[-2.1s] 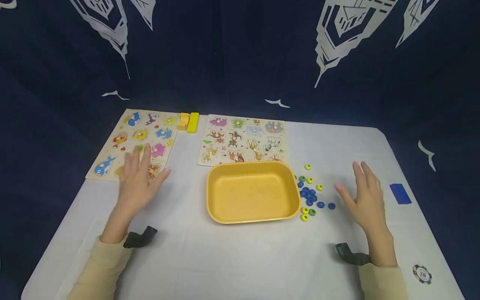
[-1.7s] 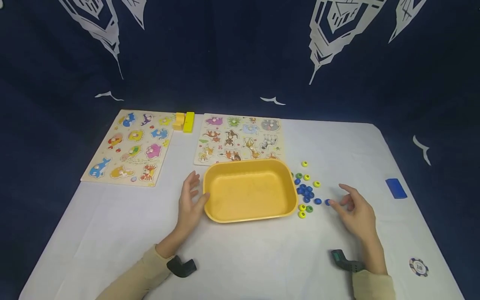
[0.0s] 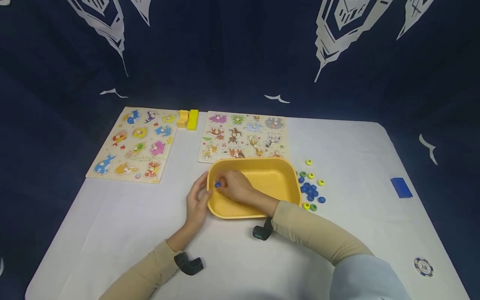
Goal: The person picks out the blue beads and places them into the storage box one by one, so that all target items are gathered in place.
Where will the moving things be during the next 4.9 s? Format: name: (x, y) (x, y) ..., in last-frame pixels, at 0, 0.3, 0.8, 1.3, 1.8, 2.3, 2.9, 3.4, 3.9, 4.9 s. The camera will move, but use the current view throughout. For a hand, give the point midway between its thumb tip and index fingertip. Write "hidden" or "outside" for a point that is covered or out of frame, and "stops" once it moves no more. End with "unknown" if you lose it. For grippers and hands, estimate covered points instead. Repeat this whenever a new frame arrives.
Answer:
blue bead: (322, 200) (322, 200) (322, 200) (323, 200) (326, 190) (242, 174) (220, 193) stops
blue bead: (315, 194) (315, 194) (315, 194) (315, 194) (315, 194) (315, 194) (315, 194) (315, 194) (315, 194) (306, 178)
right hand: (223, 185) (227, 177) (312, 188) (327, 201) (327, 190) (246, 176) (223, 194) (268, 180) (327, 187) (310, 180)

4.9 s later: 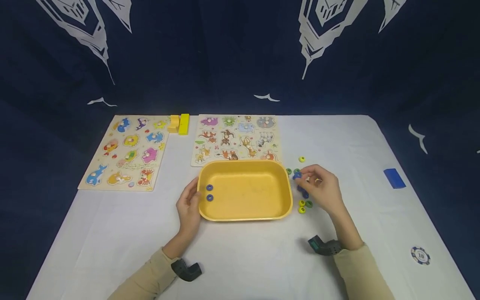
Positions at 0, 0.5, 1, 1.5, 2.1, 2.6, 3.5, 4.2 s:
blue bead: (299, 176) (222, 184) (217, 186) stops
blue bead: (305, 195) (305, 195) (305, 195) (305, 195) (305, 195) (304, 194) (232, 185) (216, 200)
right hand: (302, 178) (229, 185) (226, 186) (264, 173) (314, 193) (309, 195) (240, 185) (230, 185)

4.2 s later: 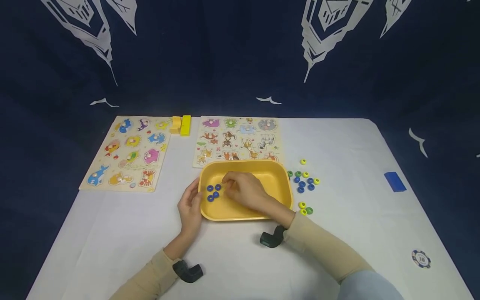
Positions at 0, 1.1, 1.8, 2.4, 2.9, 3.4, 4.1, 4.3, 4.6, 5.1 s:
blue bead: (311, 187) (311, 187) (298, 174) (229, 185) (220, 194) stops
blue bead: (301, 189) (301, 189) (301, 189) (301, 189) (301, 189) (301, 189) (301, 189) (301, 190) (301, 189) (272, 171)
right hand: (231, 187) (318, 186) (301, 175) (234, 186) (227, 194) (253, 180) (306, 188) (304, 191) (305, 190) (275, 173)

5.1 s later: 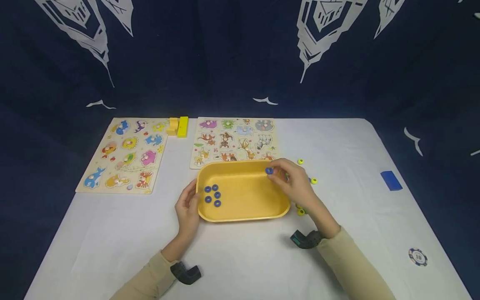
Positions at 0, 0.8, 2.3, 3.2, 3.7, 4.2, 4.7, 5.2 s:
blue bead: (269, 171) (224, 187) stops
blue bead: (299, 184) (299, 184) (300, 184) (231, 187) (223, 194) stops
right hand: (273, 173) (229, 188) (304, 183) (235, 188) (229, 193) (278, 172) (312, 177) (311, 179)

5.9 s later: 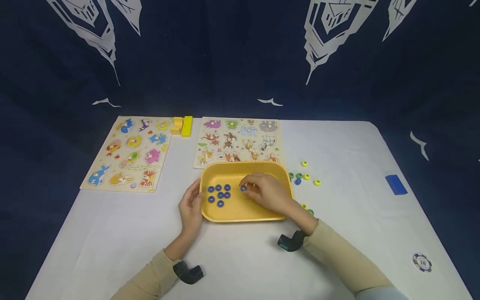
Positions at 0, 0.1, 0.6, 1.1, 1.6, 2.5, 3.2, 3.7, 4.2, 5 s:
blue bead: (244, 188) (238, 192) (228, 202) stops
blue bead: (298, 182) (298, 182) (298, 182) (298, 181) (298, 181) (282, 167) (235, 185) (234, 189) stops
right hand: (247, 189) (241, 194) (232, 200) (294, 176) (301, 181) (286, 168) (239, 186) (242, 185) (295, 171) (294, 179)

